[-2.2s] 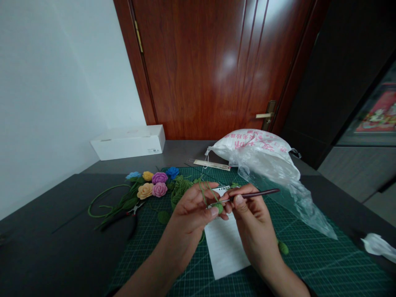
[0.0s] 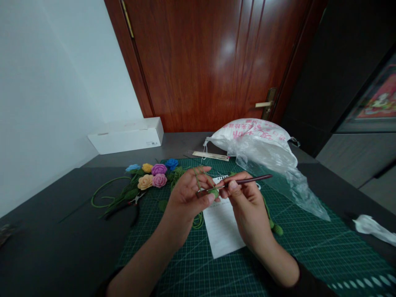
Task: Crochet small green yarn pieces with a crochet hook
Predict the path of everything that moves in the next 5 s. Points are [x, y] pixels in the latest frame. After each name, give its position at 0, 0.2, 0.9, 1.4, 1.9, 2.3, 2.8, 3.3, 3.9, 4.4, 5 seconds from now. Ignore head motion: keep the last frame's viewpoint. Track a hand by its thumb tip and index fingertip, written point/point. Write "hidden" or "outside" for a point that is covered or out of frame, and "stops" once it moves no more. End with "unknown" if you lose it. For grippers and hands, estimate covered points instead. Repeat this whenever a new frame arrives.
dark-handled crochet hook: [238, 182] [238, 182] [237, 182] [247, 183] [251, 180] [265, 184] [264, 242] [245, 227] [252, 240] [247, 182] [259, 245]
small green crochet piece: [213, 193] [214, 193] [216, 194] [216, 195] [216, 196] [216, 197] [216, 198] [217, 200] [215, 194] [218, 201] [220, 204]
left hand: [219, 195]/[211, 171] [219, 194]/[209, 168] [218, 196]/[208, 167] [220, 200]/[210, 169] [220, 202]/[210, 167] [221, 202]/[211, 168] [221, 201]/[210, 171] [222, 205]/[206, 169] [219, 198]/[197, 158] [221, 204]/[207, 163] [221, 203]/[221, 175]
right hand: [230, 181]/[229, 185] [231, 181]/[230, 185] [232, 180]/[231, 187] [240, 183]/[240, 186] [245, 181]/[243, 185] [249, 188]/[246, 187] [233, 208]/[223, 210] [236, 217]/[231, 212] [227, 208]/[221, 214] [244, 177]/[243, 192] [232, 207]/[227, 214]

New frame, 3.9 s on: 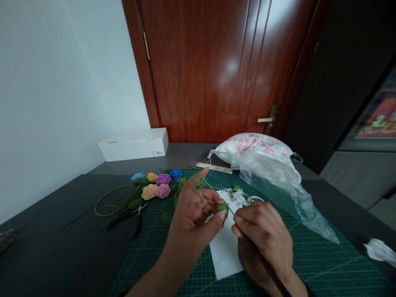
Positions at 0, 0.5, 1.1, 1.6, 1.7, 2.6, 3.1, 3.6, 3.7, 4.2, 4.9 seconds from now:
dark-handled crochet hook: [260, 257] [254, 197] [267, 262] [261, 202] [258, 204] [284, 216] [261, 254] [261, 254] [246, 238] [267, 248] [246, 235]
small green crochet piece: [222, 208] [226, 215] [228, 218] [227, 221] [228, 220] [224, 216] [224, 215] [222, 213] [223, 214] [221, 210] [224, 212]
left hand: [226, 212]/[205, 171] [229, 218]/[215, 177] [229, 217]/[228, 188] [228, 220]/[230, 190] [232, 223]/[229, 189] [234, 222]/[225, 189] [232, 220]/[222, 189] [230, 220]/[217, 186] [234, 224]/[220, 189] [228, 214]/[217, 182] [227, 215]/[219, 185]
right hand: [234, 222]/[229, 228] [250, 192]/[249, 207] [239, 221]/[235, 228] [260, 200]/[255, 208] [254, 204]/[250, 209] [262, 216]/[257, 216] [244, 233]/[236, 224] [237, 228]/[233, 232] [238, 233]/[230, 233] [243, 224]/[241, 230] [234, 215]/[234, 224]

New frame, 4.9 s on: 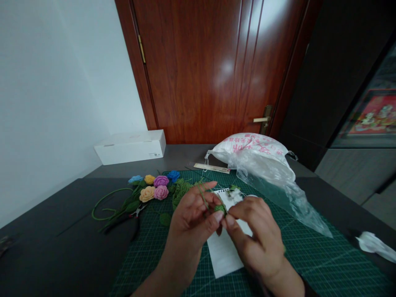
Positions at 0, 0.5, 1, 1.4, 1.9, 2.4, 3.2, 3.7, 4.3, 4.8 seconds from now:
dark-handled crochet hook: [241, 233] [262, 205] [256, 205] [254, 197] [278, 212] [254, 249] [277, 244] [274, 245] [247, 248] [244, 253]
small green crochet piece: [220, 211] [222, 220] [223, 219] [222, 217] [222, 219] [221, 218] [217, 216] stops
left hand: [223, 213]/[215, 185] [227, 222]/[228, 194] [235, 229]/[226, 199] [233, 228]/[223, 199] [235, 227]/[225, 199] [232, 224]/[222, 200] [222, 222]/[220, 208] [216, 217]/[222, 214] [213, 217]/[220, 209] [221, 225]/[224, 207]
right hand: [230, 214]/[229, 222] [260, 204]/[256, 208] [241, 207]/[238, 209] [250, 199]/[243, 201] [257, 216]/[252, 213] [240, 230]/[227, 219] [246, 233]/[245, 231] [244, 233]/[243, 237] [235, 233]/[227, 237] [233, 233]/[229, 240]

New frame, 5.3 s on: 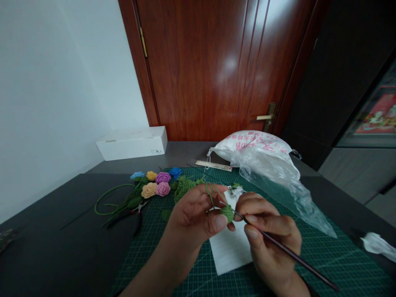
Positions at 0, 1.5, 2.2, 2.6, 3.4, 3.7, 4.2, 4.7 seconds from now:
dark-handled crochet hook: [269, 238] [291, 247] [265, 254] [251, 244] [289, 221] [281, 215] [272, 206] [265, 249]
small green crochet piece: [227, 214] [226, 215] [227, 218] [232, 224] [226, 212] [227, 216] [225, 220] [225, 209]
left hand: [231, 220]/[226, 192] [225, 221]/[234, 203] [233, 227]/[232, 201] [242, 236]/[231, 193] [233, 221]/[224, 185] [231, 225]/[226, 189] [226, 223]/[229, 197] [230, 215]/[222, 182]
right hand: [249, 226]/[251, 232] [250, 229]/[245, 235] [250, 239]/[236, 229] [244, 232]/[238, 238] [264, 215]/[259, 217] [267, 213]/[261, 216] [267, 206]/[261, 212] [236, 213]/[238, 222]

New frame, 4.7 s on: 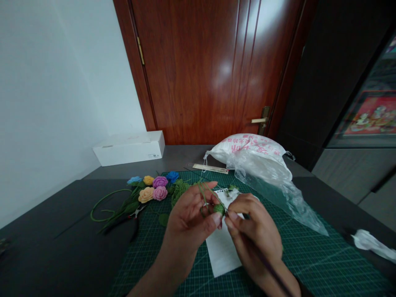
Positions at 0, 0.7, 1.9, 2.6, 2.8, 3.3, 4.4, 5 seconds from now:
dark-handled crochet hook: [255, 247] [255, 202] [256, 197] [261, 196] [262, 197] [262, 195] [272, 257] [250, 251]
small green crochet piece: [218, 210] [218, 221] [221, 215] [222, 216] [221, 215] [222, 215] [221, 216] [214, 214]
left hand: [223, 215]/[215, 185] [218, 219]/[227, 200] [226, 225]/[223, 200] [229, 225]/[226, 199] [225, 223]/[222, 202] [224, 223]/[224, 204] [224, 224]/[221, 204] [218, 221]/[212, 205]
right hand: [229, 214]/[230, 223] [258, 200]/[253, 207] [253, 199]/[245, 200] [254, 199]/[247, 201] [255, 200]/[248, 201] [258, 197]/[251, 201] [243, 232]/[233, 228] [236, 233]/[230, 237]

